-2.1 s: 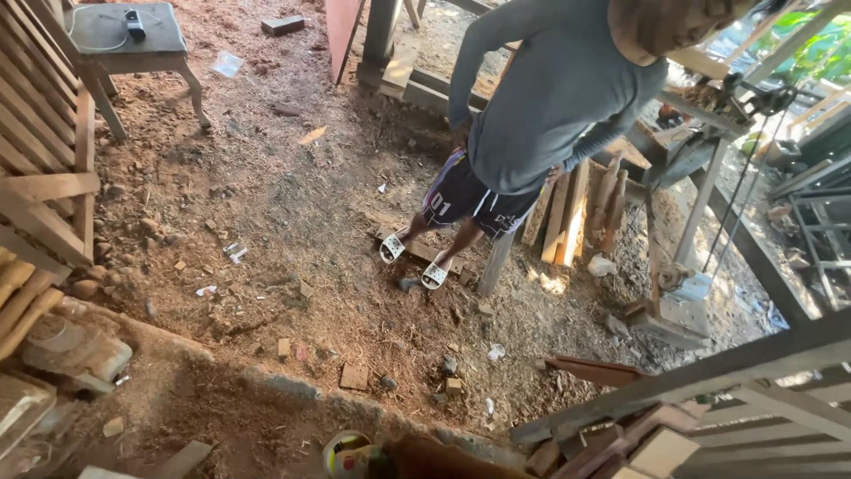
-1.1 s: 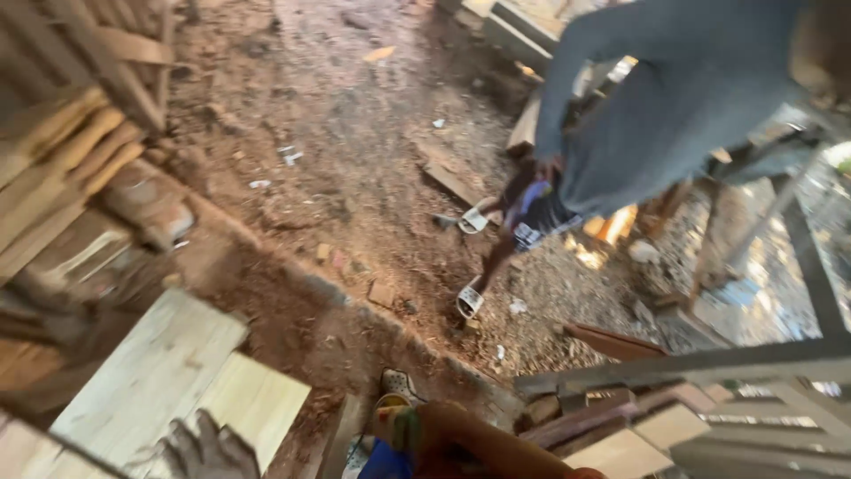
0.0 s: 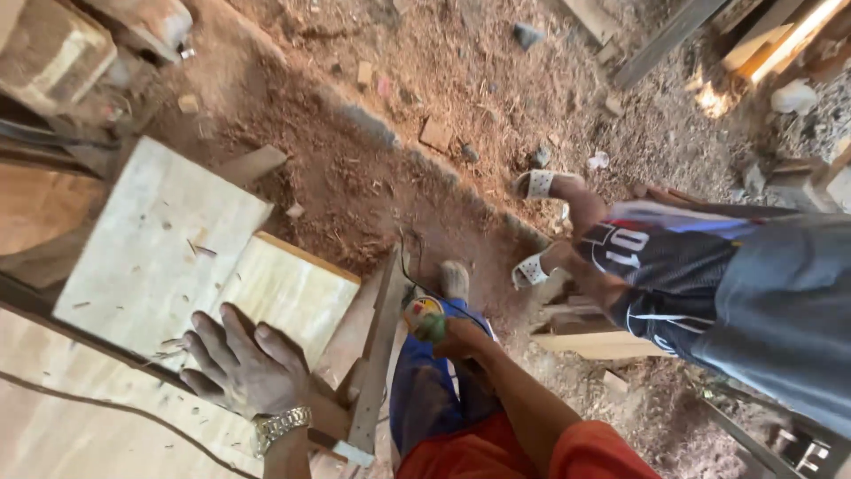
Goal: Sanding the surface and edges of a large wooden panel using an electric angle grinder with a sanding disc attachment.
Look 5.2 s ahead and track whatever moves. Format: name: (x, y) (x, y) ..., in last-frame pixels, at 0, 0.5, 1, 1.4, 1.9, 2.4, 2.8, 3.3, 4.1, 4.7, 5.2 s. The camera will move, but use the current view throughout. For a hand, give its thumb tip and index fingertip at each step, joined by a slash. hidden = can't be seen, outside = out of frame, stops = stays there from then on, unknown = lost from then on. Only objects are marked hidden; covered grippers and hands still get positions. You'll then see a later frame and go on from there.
green angle grinder with sanding disc: (432, 327) (462, 363) (455, 356) (451, 365) (459, 371) (458, 371) (469, 361) (506, 284) (386, 26) (101, 160) (153, 322)
left hand: (255, 327)/(222, 307) (264, 329)/(229, 309) (264, 330)/(225, 312) (265, 331)/(225, 312) (267, 329)/(227, 309) (270, 328)/(229, 310) (268, 334)/(231, 311) (274, 346)/(234, 322) (229, 426)/(192, 473) (330, 232)/(254, 221) (365, 399)/(273, 374)
right hand: (437, 356)/(447, 342) (463, 386)/(465, 374) (457, 380)/(468, 366) (454, 389)/(465, 366) (460, 400)/(470, 374) (463, 397)/(473, 375) (467, 383)/(470, 379) (511, 325)/(498, 309) (377, 28)/(356, 29) (46, 121)/(108, 165) (71, 272)/(133, 300)

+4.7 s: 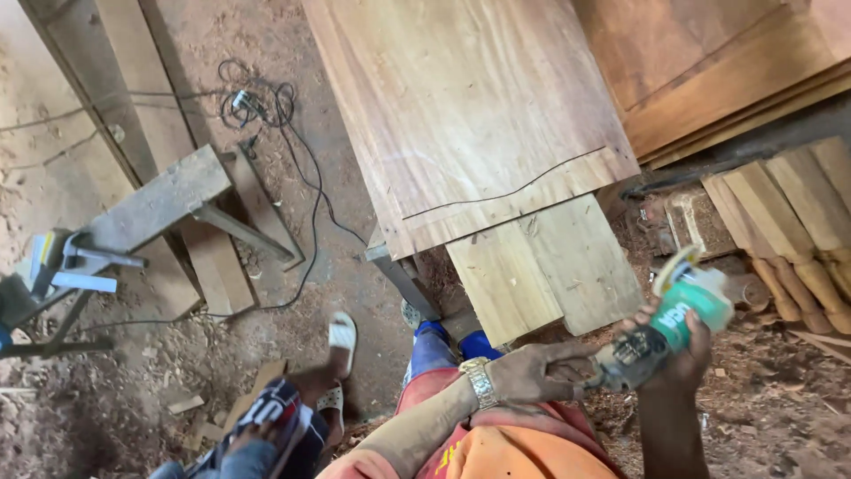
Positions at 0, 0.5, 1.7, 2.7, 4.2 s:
green angle grinder with sanding disc: (668, 326) (596, 305) (662, 286) (515, 287) (440, 275)
left hand: (575, 393)/(596, 353) (496, 363)/(531, 322) (626, 354)/(649, 329) (500, 346)/(508, 305) (454, 311)/(440, 282)
right hand: (694, 315)/(658, 307) (635, 286)/(599, 281) (678, 265)/(642, 268) (503, 295)/(513, 284) (428, 288)/(436, 273)

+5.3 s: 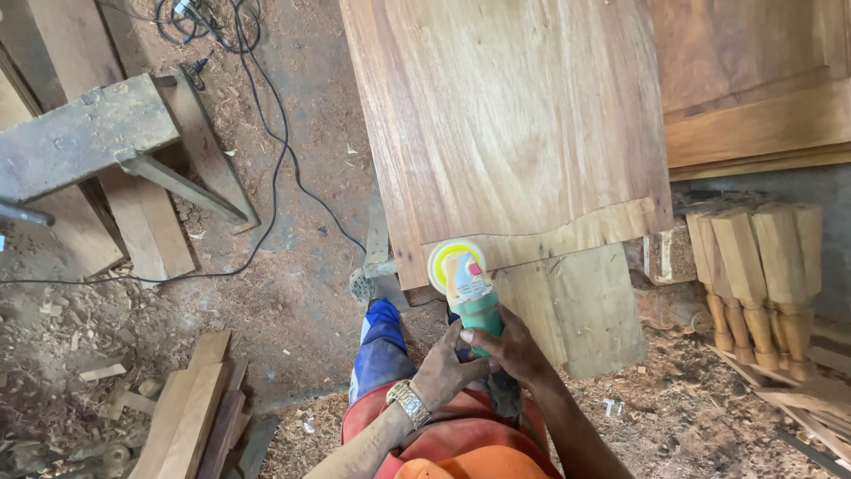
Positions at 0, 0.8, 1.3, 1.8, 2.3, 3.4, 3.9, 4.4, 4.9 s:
green angle grinder with sanding disc: (479, 317) (514, 315) (500, 323) (458, 323) (456, 319) (510, 314) (506, 314) (472, 319) (449, 322)
left hand: (491, 364)/(480, 322) (525, 364)/(511, 313) (513, 373)/(499, 323) (475, 373)/(466, 329) (474, 368)/(465, 330) (520, 365)/(509, 318) (515, 366)/(503, 318) (485, 368)/(478, 325) (468, 370)/(460, 331)
right hand: (470, 334)/(469, 311) (505, 328)/(503, 311) (492, 338)/(491, 317) (450, 344)/(447, 317) (447, 341)/(444, 314) (499, 330)/(497, 313) (495, 331)/(496, 310) (464, 337)/(464, 312) (442, 343)/(442, 313)

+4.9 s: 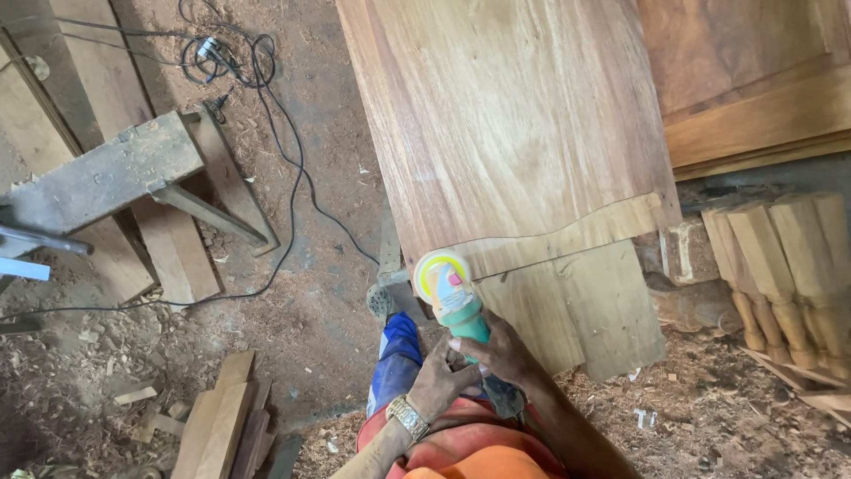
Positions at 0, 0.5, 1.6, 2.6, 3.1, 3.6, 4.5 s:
green angle grinder with sanding disc: (464, 323) (494, 317) (520, 315) (468, 324) (494, 319) (521, 316) (562, 319)
left hand: (485, 370)/(475, 333) (509, 366)/(501, 329) (530, 364)/(519, 319) (487, 371)/(479, 339) (511, 364)/(501, 326) (534, 362)/(525, 327) (574, 367)/(558, 327)
right hand: (457, 344)/(457, 316) (486, 337)/(486, 314) (510, 331)/(512, 313) (461, 345)/(462, 314) (486, 336)/(488, 307) (515, 332)/(516, 306) (553, 332)/(552, 310)

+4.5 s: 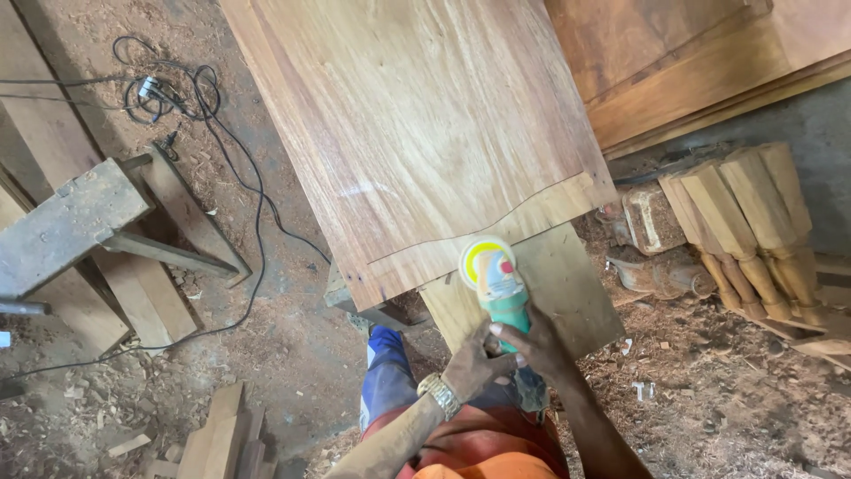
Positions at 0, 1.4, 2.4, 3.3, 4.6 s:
green angle grinder with sanding disc: (507, 310) (510, 300) (463, 309) (483, 307) (453, 314)
left hand: (520, 358)/(505, 318) (527, 349)/(515, 315) (486, 355)/(476, 333) (502, 355)/(490, 328) (474, 358)/(466, 332)
right hand: (497, 326)/(499, 302) (502, 318)/(506, 286) (455, 327)/(463, 286) (476, 329)/(481, 286) (446, 333)/(446, 307)

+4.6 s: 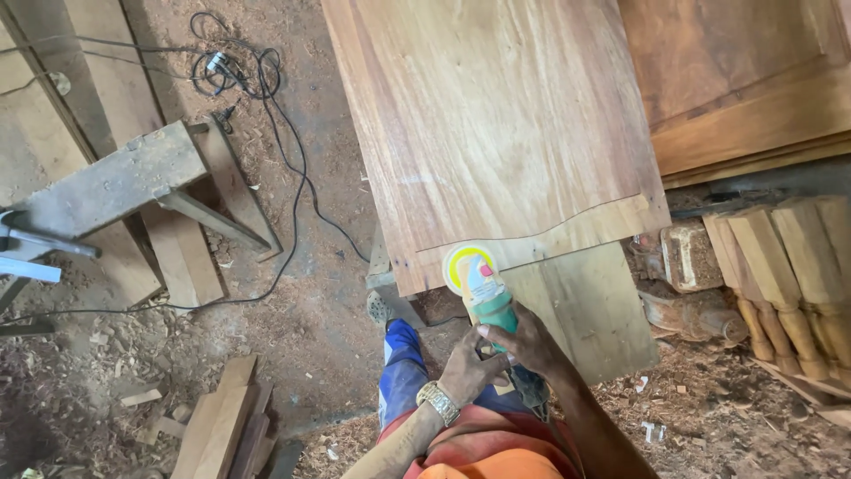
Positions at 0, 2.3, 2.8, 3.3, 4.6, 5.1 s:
green angle grinder with sanding disc: (493, 313) hidden hidden (473, 317) (488, 314) (463, 316)

